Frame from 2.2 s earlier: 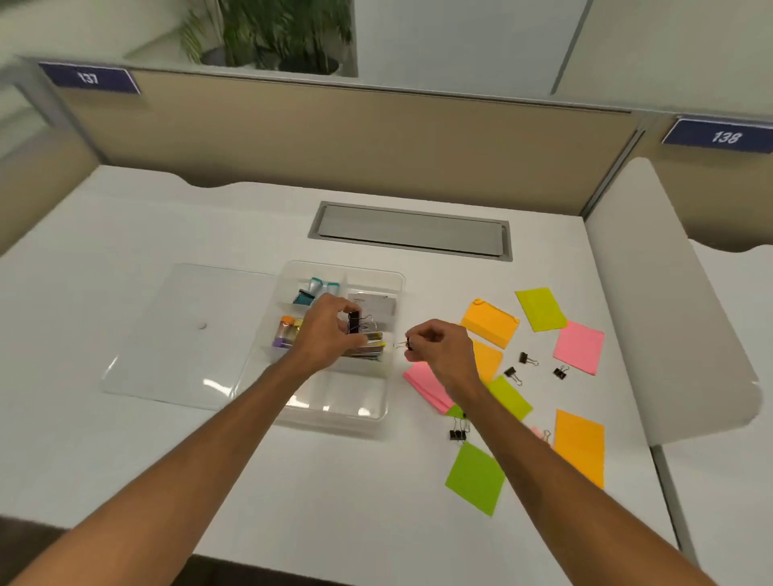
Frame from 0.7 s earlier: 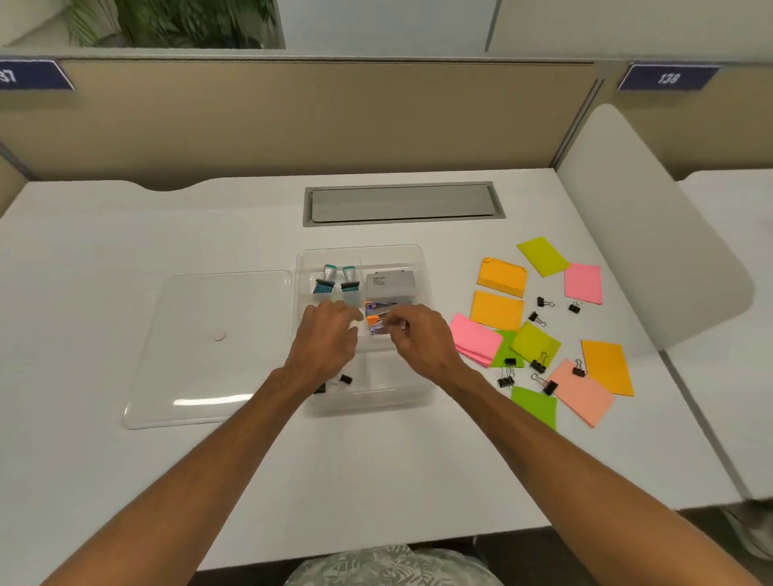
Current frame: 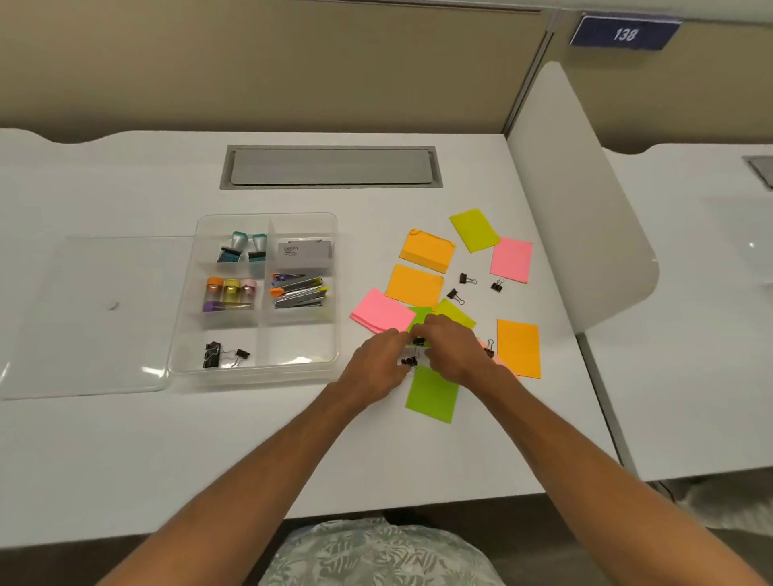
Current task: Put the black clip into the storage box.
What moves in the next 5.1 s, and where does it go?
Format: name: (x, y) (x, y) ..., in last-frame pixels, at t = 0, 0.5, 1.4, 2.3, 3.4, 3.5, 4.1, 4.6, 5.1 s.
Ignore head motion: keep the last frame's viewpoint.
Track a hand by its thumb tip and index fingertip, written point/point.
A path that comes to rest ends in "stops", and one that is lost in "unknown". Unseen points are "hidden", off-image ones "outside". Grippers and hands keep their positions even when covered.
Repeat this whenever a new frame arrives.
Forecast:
black binder clip: (409, 360) (411, 363) (352, 314) (225, 338) stops
small black binder clip: (419, 342) (419, 346) (378, 309) (239, 339) (252, 341) stops
black binder clip: (451, 366) (451, 366) (451, 366) (451, 366) (451, 366) (456, 365) (452, 343) (430, 332) (343, 309)
black binder clip: (489, 350) (489, 350) (489, 350) (489, 350) (489, 350) (489, 350) (489, 351) (488, 351) (408, 317)
left hand: (410, 364)/(411, 342) (402, 346)/(402, 349) (349, 304)/(344, 305) (221, 323)/(218, 322) (393, 343)/(398, 339) (408, 344)/(411, 339) (449, 337)/(447, 342) (426, 324)/(427, 328) (339, 307)/(340, 308)
right hand: (431, 349)/(414, 337) (433, 349)/(420, 343) (387, 316)/(380, 309) (250, 337)/(247, 328) (447, 368)/(456, 353) (454, 370)/(456, 359) (460, 344)/(468, 338) (486, 349)/(495, 348) (408, 327)/(405, 316)

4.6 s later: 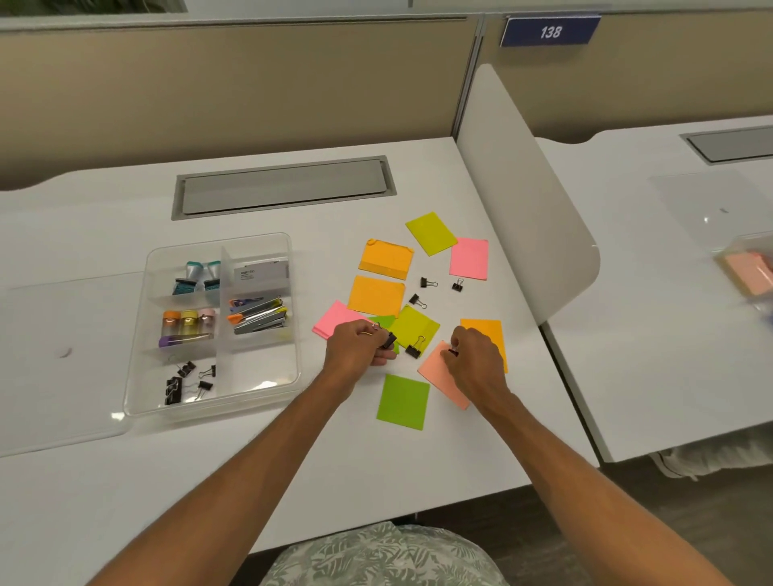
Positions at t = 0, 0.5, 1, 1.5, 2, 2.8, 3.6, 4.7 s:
black binder clip: (388, 341) (296, 328) (162, 373) (168, 371) hidden hidden hidden hidden
black binder clip: (453, 352) (365, 327) (200, 368) hidden hidden hidden hidden hidden
black binder clip: (414, 350) (414, 350) (414, 350) (414, 350) (414, 350) hidden (367, 310) (163, 368)
small black binder clip: (415, 300) (415, 300) (415, 300) (415, 300) (415, 300) (415, 300) (408, 298) (180, 366)
left hand: (383, 333)/(385, 337) (291, 326)/(292, 328) (160, 365)/(159, 359) (169, 371)/(167, 361) (242, 337)/(250, 328) (420, 349)/(408, 346) (376, 306)/(366, 302) (162, 368)/(155, 358)
right hand: (448, 350)/(457, 348) (365, 338)/(361, 327) (191, 374)/(186, 367) (190, 376)/(184, 367) (288, 343)/(286, 338) (446, 319)/(441, 316) (419, 296)/(414, 292) (182, 365)/(181, 361)

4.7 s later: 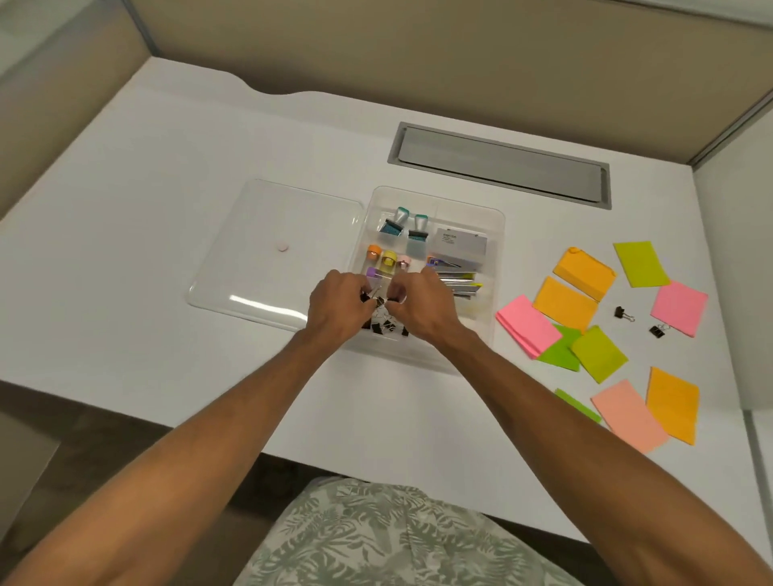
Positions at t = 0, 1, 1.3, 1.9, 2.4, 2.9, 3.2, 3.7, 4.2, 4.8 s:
small black binder clip: (622, 313) (622, 313) (622, 313) (622, 313) (622, 314) (628, 312) (604, 294) (491, 267) (380, 281) hidden
small black binder clip: (657, 331) (657, 331) (657, 331) (657, 331) (657, 331) (672, 333) (655, 324) (541, 290) (407, 296) hidden
left hand: (376, 297)/(368, 286) (441, 285)/(442, 277) (520, 296)/(522, 286) (620, 313)/(622, 294) (627, 322)/(627, 303) (635, 309)/(629, 304) (609, 296)/(614, 288) (497, 279)/(500, 269) (383, 294)/(381, 284) (380, 305)/(385, 294)
right hand: (391, 302)/(390, 298) (481, 298)/(476, 288) (569, 318)/(563, 308) (680, 340)/(681, 323) (671, 337)/(671, 331) (682, 344)/(688, 337) (667, 335)/(665, 320) (555, 301)/(549, 288) (414, 297)/(407, 286) (407, 314)/(394, 300)

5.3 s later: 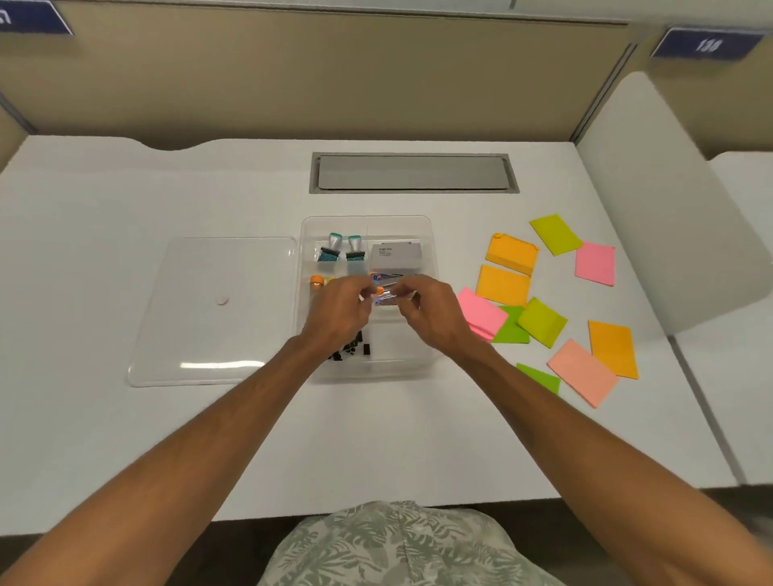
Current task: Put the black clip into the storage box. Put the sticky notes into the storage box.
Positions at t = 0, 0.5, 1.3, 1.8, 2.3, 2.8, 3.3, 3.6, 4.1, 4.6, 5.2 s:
thick pink sticky note pad: (482, 314) (482, 314) (473, 331) (464, 313) (441, 274) (389, 333) (398, 342) (374, 343) stops
yellow-green sticky note pad: (541, 321) (541, 321) (539, 322) (561, 303) (545, 271) (445, 291) (440, 302) (412, 333) (401, 341) stops
green sticky note pad: (540, 378) (540, 378) (540, 378) (540, 378) (540, 378) (540, 378) (540, 378) (540, 378) (540, 378) (540, 378) (555, 395)
left hand: (368, 295)/(374, 290) (472, 310)/(477, 290) (491, 334)/(480, 291) (488, 302)/(486, 293) (461, 256)/(461, 254) (397, 313)/(400, 309) (410, 323)/(403, 328) (385, 297)/(393, 295) (388, 297)/(394, 297) (487, 308)/(489, 302) (551, 404)/(547, 366)
right hand: (404, 301)/(395, 293) (534, 330)/(540, 308) (545, 332)/(554, 305) (575, 293)/(570, 286) (569, 261)/(563, 248) (461, 275)/(459, 266) (462, 300)/(452, 283) (431, 321)/(423, 314) (419, 321)/(412, 307) (543, 340)/(546, 319) (575, 364)/(586, 330)

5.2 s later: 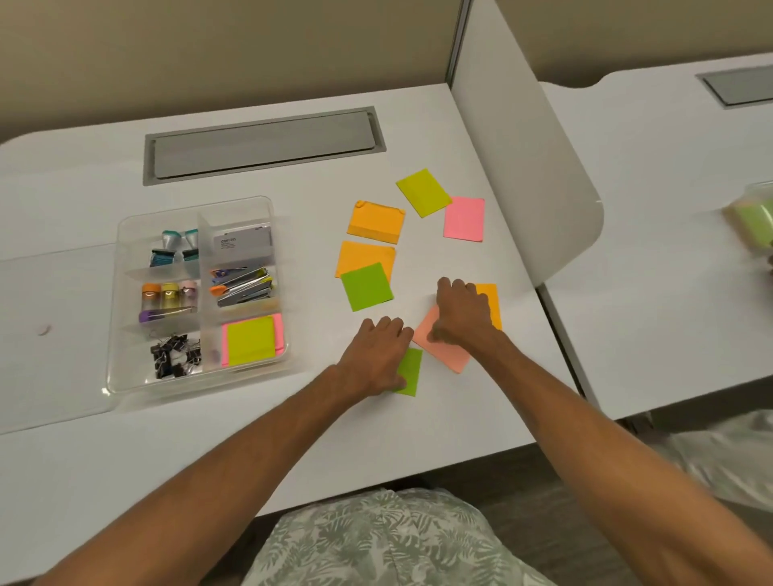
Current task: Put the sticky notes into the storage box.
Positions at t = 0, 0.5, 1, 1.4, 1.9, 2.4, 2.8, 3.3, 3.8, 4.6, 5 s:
green sticky note pad: (408, 371) (389, 361) (265, 314) (244, 341) (234, 352) hidden hidden hidden hidden hidden hidden
peach sticky note pad: (441, 341) (436, 330) (361, 304) (299, 302) (227, 313) (237, 342) (259, 340) stops
green sticky note pad: (367, 286) (367, 286) (367, 286) (367, 286) (367, 286) (367, 286) (367, 286) (373, 285) (379, 284) (311, 283) (244, 336)
orange sticky note pad: (490, 304) (490, 304) (490, 304) (490, 304) (490, 304) (490, 304) (490, 304) (490, 304) (474, 312) (397, 281) (312, 280)
left hand: (405, 380)/(401, 341) (389, 344)/(392, 337) (257, 292)/(265, 289) (242, 321)/(246, 314) (193, 284)/(211, 300) (220, 319)/(225, 316) (240, 309)/(239, 302) (369, 300)/(361, 270) (377, 302)/(364, 265) (302, 265)/(304, 257) (235, 318)/(238, 312)
right hand: (434, 333)/(444, 295) (434, 306)/(424, 303) (369, 276)/(356, 271) (319, 274)/(307, 265) (270, 315)/(263, 286) (280, 311)/(284, 303) (329, 306)/(330, 299) (479, 320)/(465, 278) (474, 329)/(474, 279) (413, 274)/(399, 250) (324, 263)/(317, 252)

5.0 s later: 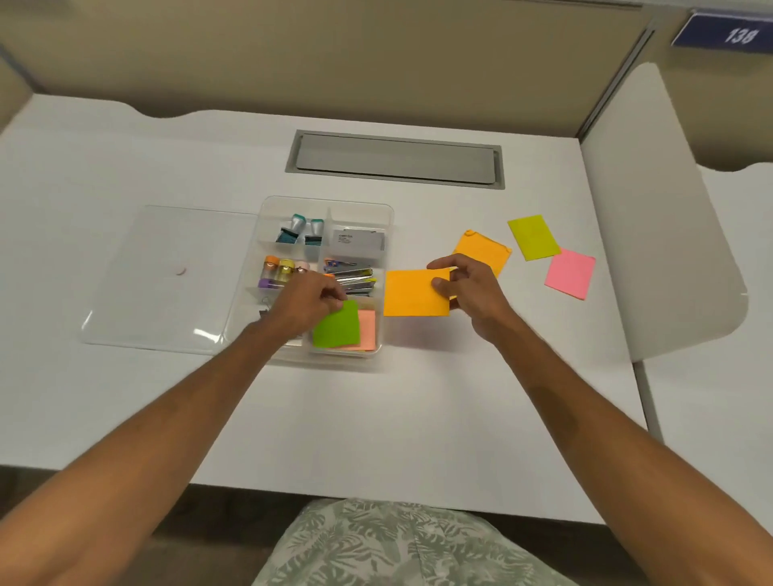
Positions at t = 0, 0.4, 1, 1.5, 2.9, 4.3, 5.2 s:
green sticky note pad: (337, 325) (335, 338) (312, 329) (312, 329) (312, 329) hidden hidden
orange sticky note pad: (417, 292) (372, 302) (340, 331) (344, 328) (344, 328) hidden hidden
orange sticky note pad: (463, 286) (463, 286) (463, 286) (463, 286) (468, 294) (343, 327) (365, 336)
pink sticky note pad: (570, 273) (570, 273) (570, 273) (570, 273) (560, 294) (394, 292) (337, 328)
left hand: (339, 307)/(343, 302) (338, 308)/(342, 308) (299, 287)/(313, 275) (356, 274)/(365, 271) (462, 308)/(460, 271) (342, 307)/(348, 303) (301, 278)/(316, 278)
right hand: (434, 280)/(430, 268) (387, 290)/(387, 276) (359, 314)/(355, 306) (415, 299)/(413, 287) (553, 289)/(582, 268) (418, 275)/(412, 271) (362, 311)/(357, 305)

